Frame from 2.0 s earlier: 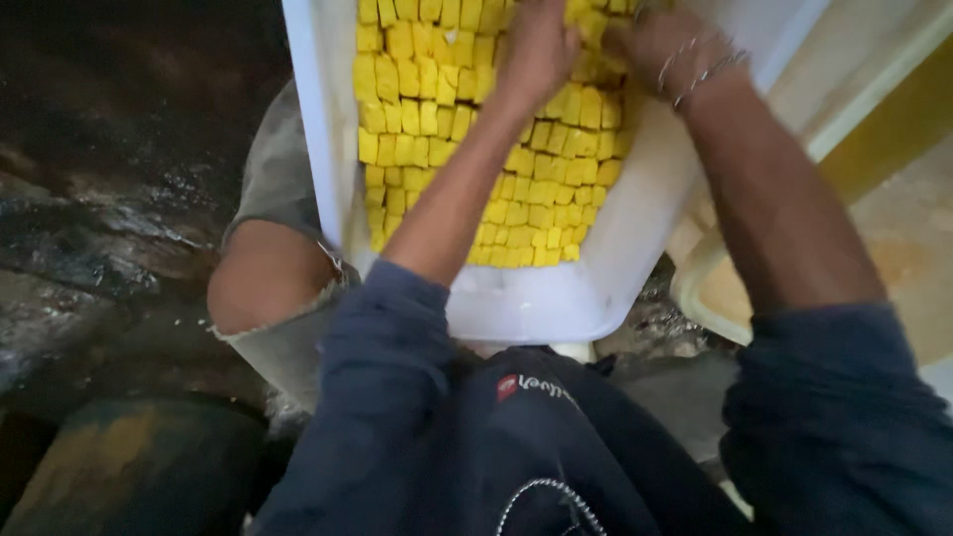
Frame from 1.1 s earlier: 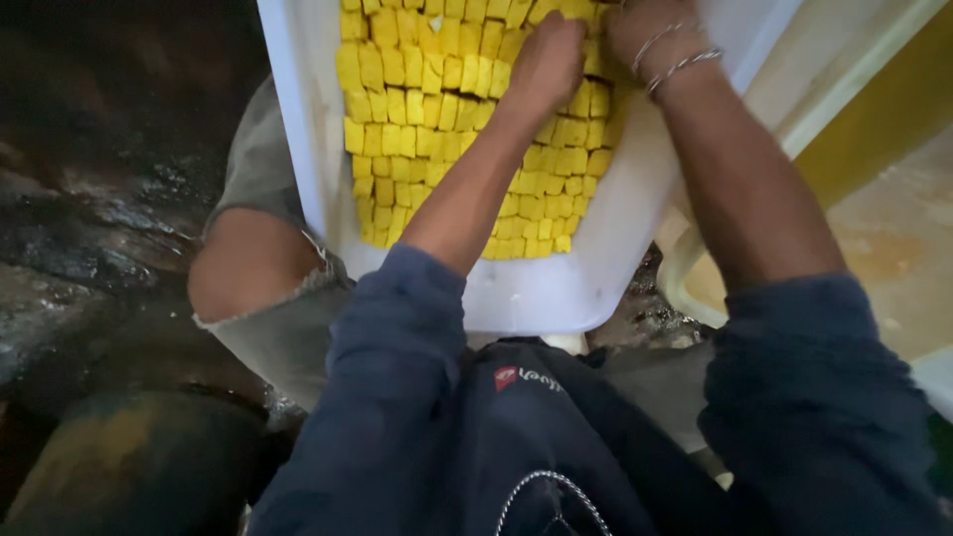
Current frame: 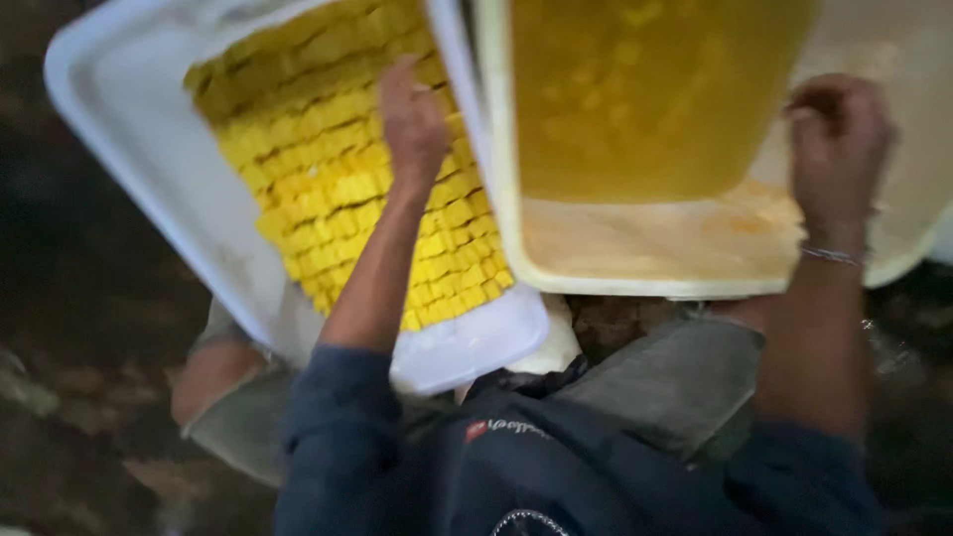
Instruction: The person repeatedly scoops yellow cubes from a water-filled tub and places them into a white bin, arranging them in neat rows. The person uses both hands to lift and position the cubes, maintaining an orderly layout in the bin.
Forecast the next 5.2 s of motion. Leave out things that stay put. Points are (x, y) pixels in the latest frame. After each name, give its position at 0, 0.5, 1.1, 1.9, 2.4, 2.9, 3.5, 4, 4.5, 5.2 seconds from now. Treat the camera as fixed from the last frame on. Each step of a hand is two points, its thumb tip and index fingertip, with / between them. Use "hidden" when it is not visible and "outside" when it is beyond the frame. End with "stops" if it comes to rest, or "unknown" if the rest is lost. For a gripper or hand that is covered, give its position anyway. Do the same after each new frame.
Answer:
first handful of yellow cubes: hidden hidden hidden outside outside outside outside (412, 303) (384, 341) hidden
left hand: (433, 95)/(416, 63) outside outside outside outside outside outside (363, 289)/(386, 265) (344, 330)/(365, 319) (556, 79)/(536, 65)
right hand: (795, 125)/(791, 113) outside outside outside outside outside outside (483, 296)/(444, 253) (415, 322)/(381, 315) (662, 87)/(659, 68)

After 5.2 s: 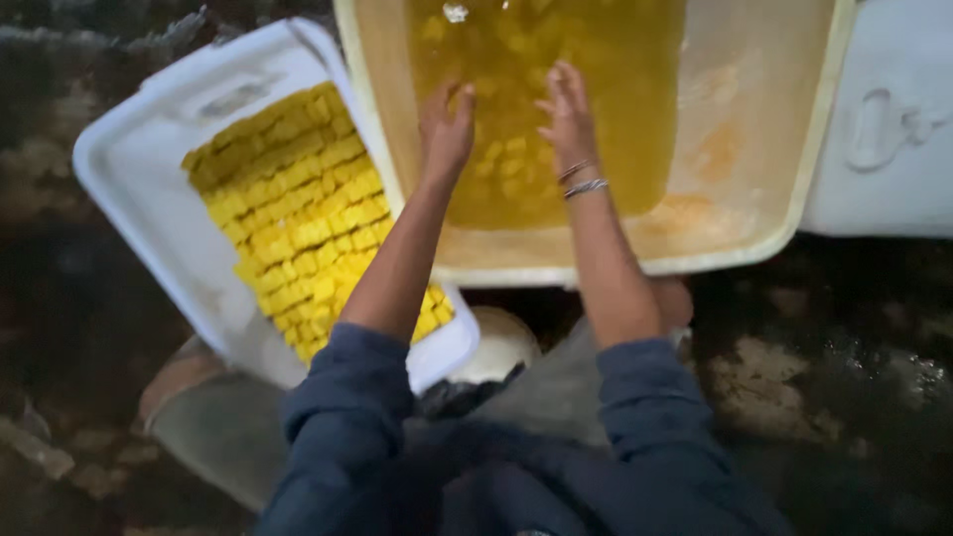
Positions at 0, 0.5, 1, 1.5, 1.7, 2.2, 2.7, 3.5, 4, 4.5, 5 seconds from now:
second handful of yellow cubes: hidden hidden hidden (516, 163) (514, 164) (513, 169) (517, 188) (516, 196) (532, 184) (562, 157) (516, 171)
left hand: (465, 94)/(451, 86) (475, 89)/(450, 80) (484, 100)/(477, 110) (486, 125)/(474, 126) (491, 127)/(478, 131) (510, 139)/(505, 156) (526, 147)/(508, 155) (523, 159)/(505, 167) (533, 140)/(513, 154) (539, 112)/(544, 136) (338, 203)/(366, 212)
right hand: (557, 85)/(561, 70) (604, 105)/(613, 103) (573, 116)/(585, 110) (557, 143)/(562, 152) (546, 143)/(548, 159) (538, 149)/(514, 162) (533, 169)/(518, 185) (533, 175)/(524, 191) (550, 163)/(536, 177) (590, 149)/(567, 152) (425, 206)/(405, 211)

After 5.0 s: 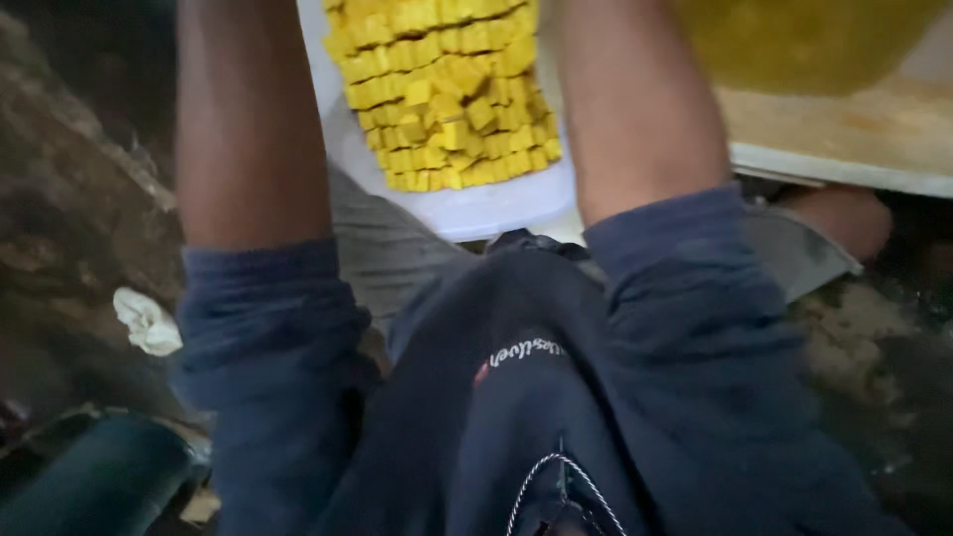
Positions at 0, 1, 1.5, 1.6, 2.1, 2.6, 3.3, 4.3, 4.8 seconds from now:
right hand: (533, 6)/(501, 11) outside outside outside outside outside outside outside outside

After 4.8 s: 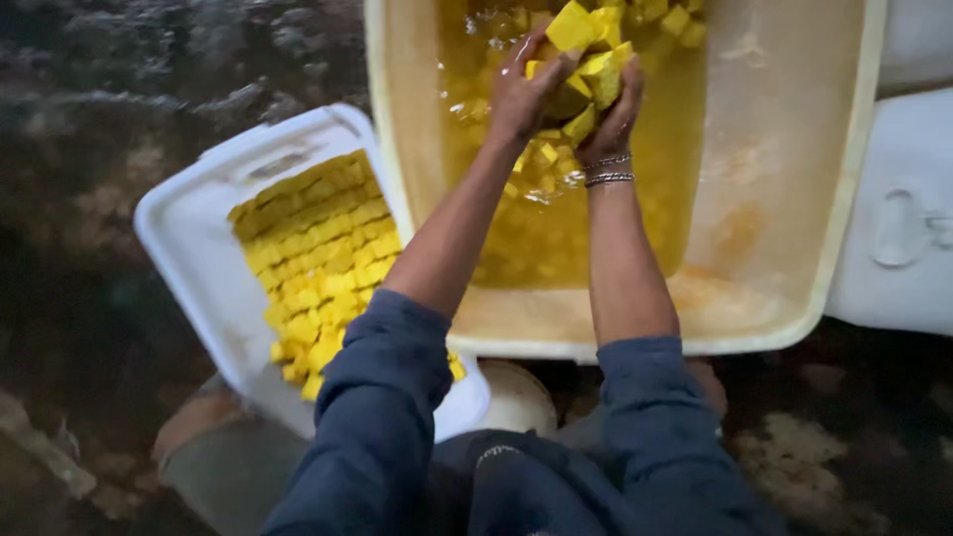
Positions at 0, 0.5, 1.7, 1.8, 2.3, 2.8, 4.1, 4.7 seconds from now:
third handful of yellow cubes: (582, 67) (389, 259) (315, 262) hidden hidden hidden hidden hidden
fourth handful of yellow cubes: hidden hidden hidden hidden (536, 131) (543, 143) (519, 197) (523, 200)
left hand: (575, 52)/(555, 21) (341, 260)/(327, 239) (499, 59)/(493, 63) (500, 61)/(487, 69) (496, 99)/(484, 116) (511, 123)/(504, 138) (519, 151)/(514, 166) (519, 158)/(516, 173)
right hand: (642, 59)/(597, 35) (408, 280)/(361, 257) (644, 82)/(659, 81) (661, 67)/(675, 70) (615, 89)/(622, 93) (578, 125)/(586, 133) (545, 171)/(529, 181) (552, 175)/(531, 185)

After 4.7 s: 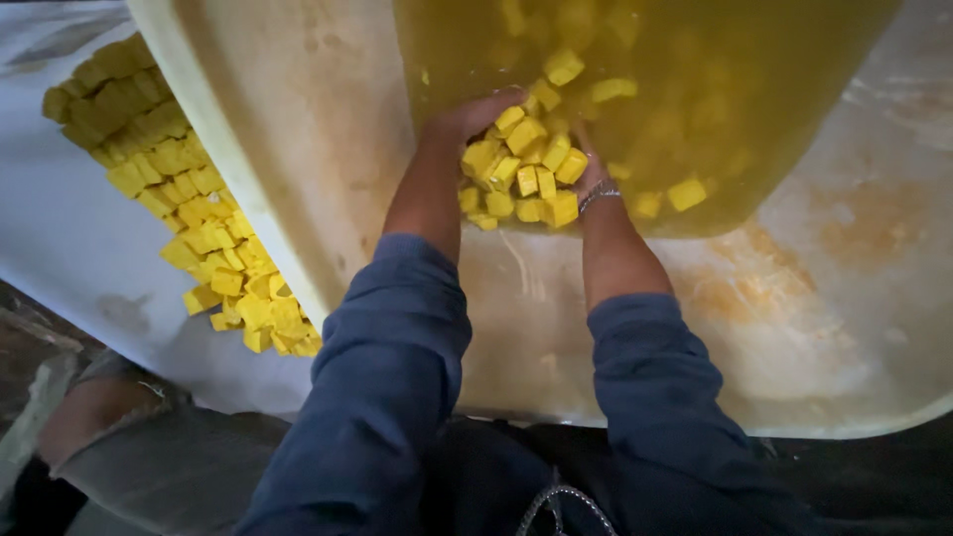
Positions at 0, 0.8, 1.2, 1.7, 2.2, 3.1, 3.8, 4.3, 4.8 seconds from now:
fourth handful of yellow cubes: (524, 167) (549, 203) (375, 202) (306, 297) (331, 289) hidden hidden hidden hidden
yellow cube: hidden hidden hidden hidden hidden (263, 98) (257, 136) (229, 102) hidden
left hand: (523, 99)/(519, 110) (526, 120)/(542, 138) (320, 199)/(342, 180) (241, 275)/(284, 251) (291, 308)/(291, 309) (274, 223)/(261, 201) (239, 110)/(236, 104) (209, 104)/(243, 97) (260, 148)/(243, 120)
right hand: (577, 118)/(542, 123) (588, 145)/(556, 134) (387, 142)/(362, 139) (255, 283)/(283, 252) (345, 275)/(364, 273) (261, 109)/(266, 71) (258, 151)/(262, 127) (236, 129)/(230, 76) (298, 163)/(272, 142)

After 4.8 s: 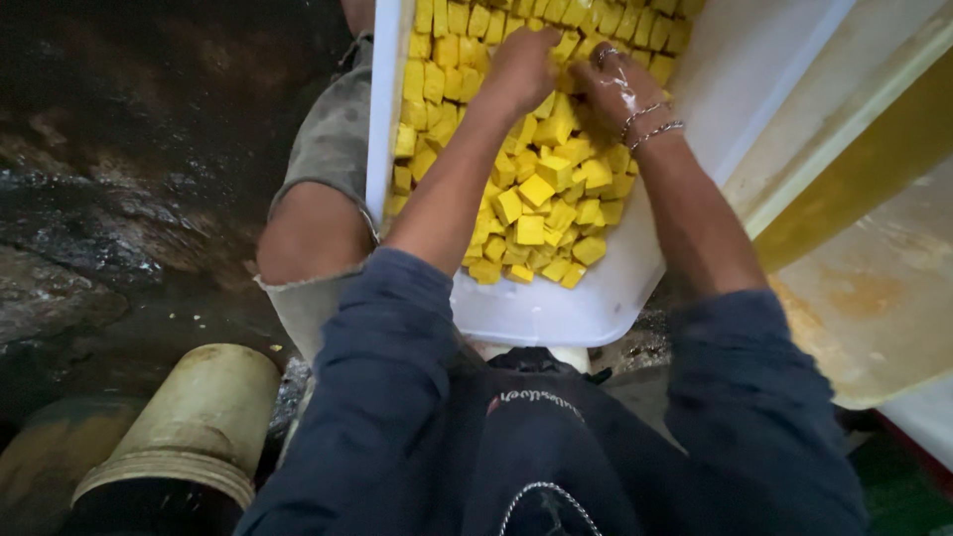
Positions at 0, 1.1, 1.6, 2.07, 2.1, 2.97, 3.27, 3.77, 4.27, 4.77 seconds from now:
left hand: (547, 63)/(553, 29) (488, 64)/(481, 60) (444, 126)/(444, 110) (472, 99)/(468, 71) (475, 86)/(470, 57) (504, 63)/(503, 43) (499, 76)/(506, 50) (499, 82)/(508, 73) (498, 108)/(497, 104) (513, 217)/(495, 196)

